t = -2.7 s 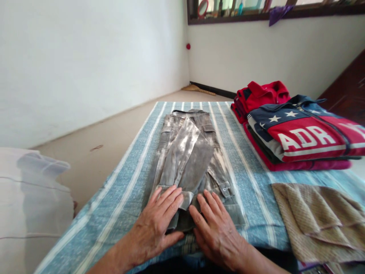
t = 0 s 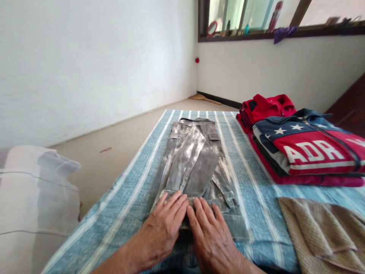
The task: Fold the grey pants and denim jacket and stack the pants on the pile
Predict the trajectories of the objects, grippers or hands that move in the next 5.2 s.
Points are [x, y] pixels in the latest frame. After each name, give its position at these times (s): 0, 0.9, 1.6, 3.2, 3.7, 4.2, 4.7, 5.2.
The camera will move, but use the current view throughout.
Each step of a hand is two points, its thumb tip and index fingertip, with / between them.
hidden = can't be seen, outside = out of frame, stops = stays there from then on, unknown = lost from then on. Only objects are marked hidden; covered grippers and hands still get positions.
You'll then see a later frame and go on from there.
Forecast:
grey tie-dye denim jacket: [197, 172] [197, 170] [194, 162] [196, 176] [190, 157] [196, 156] [195, 153] [196, 157]
left hand: [170, 225]/[191, 206] [168, 221]/[193, 198] [171, 206]/[194, 183] [205, 185]/[212, 180] unknown
right hand: [192, 233]/[187, 209] [195, 214]/[188, 198] [201, 198]/[187, 189] unknown

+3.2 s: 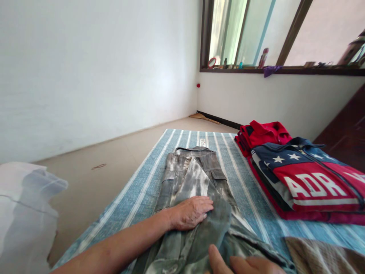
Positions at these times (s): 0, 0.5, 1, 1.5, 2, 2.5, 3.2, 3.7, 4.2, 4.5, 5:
grey tie-dye denim jacket: [196, 205] [188, 180] [193, 174] [193, 171] [194, 175] [195, 171] [195, 169] [192, 170] stops

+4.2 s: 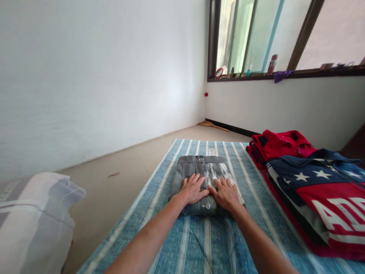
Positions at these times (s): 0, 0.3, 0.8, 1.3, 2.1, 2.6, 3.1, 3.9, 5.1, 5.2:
left hand: [208, 189]/[203, 177] [181, 188]/[175, 178] [179, 201]/[178, 191] [190, 182]/[186, 170] [207, 170]/[202, 161] [204, 170]/[201, 161] [183, 168]/[179, 165] [180, 180]/[176, 182] [215, 192]/[210, 185] [211, 189]/[208, 185]
right hand: [210, 187]/[214, 181] [209, 187]/[214, 181] [209, 187]/[214, 181] [209, 186]/[213, 180] [210, 170]/[213, 165] [210, 171]/[213, 165] [224, 173]/[224, 169] [243, 195]/[240, 192] [243, 197]/[239, 196] [243, 197]/[239, 196]

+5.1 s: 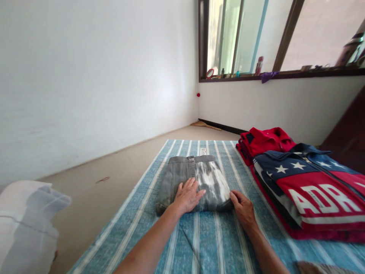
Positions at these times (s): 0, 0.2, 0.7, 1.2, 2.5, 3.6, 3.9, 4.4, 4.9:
grey tie-dye denim jacket: [195, 183] [194, 183] [193, 183] [192, 184] [314, 140] [331, 163] [317, 162] [316, 163] [323, 166]
left hand: [204, 190]/[201, 184] [201, 187]/[199, 184] [166, 178]/[165, 183] [172, 173]/[169, 177] [261, 126]/[257, 123] [287, 155]/[283, 151] [292, 159]/[287, 159] [298, 163]/[291, 163] [309, 177]/[297, 169]
right hand: [231, 193]/[228, 192] [231, 193]/[228, 192] [224, 181]/[225, 186] [219, 177]/[221, 183] [363, 118]/[364, 125] [362, 136]/outside [304, 158]/[306, 147] [306, 156]/[308, 146] unknown

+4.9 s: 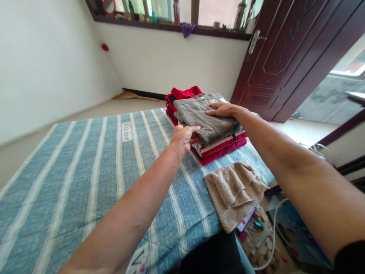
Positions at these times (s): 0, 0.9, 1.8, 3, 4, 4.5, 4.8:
grey tie-dye denim jacket: [208, 117] [208, 116] [207, 116] [208, 122] [214, 126] [212, 122] [211, 122]
left hand: [202, 128]/[196, 124] [211, 133]/[206, 133] [210, 134]/[207, 135] [179, 110]/[176, 114] [182, 106]/[176, 106] [184, 103]/[178, 107] [180, 109]/[177, 112]

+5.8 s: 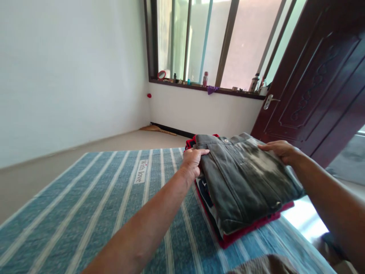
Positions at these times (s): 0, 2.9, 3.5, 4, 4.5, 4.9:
grey tie-dye denim jacket: [245, 179] outside outside outside outside outside
right hand: [257, 148]/[262, 148] [132, 219]/[139, 212] [166, 251]/[173, 268] [165, 229]/[171, 239] [158, 213]/[164, 218] [157, 204]/[159, 206]

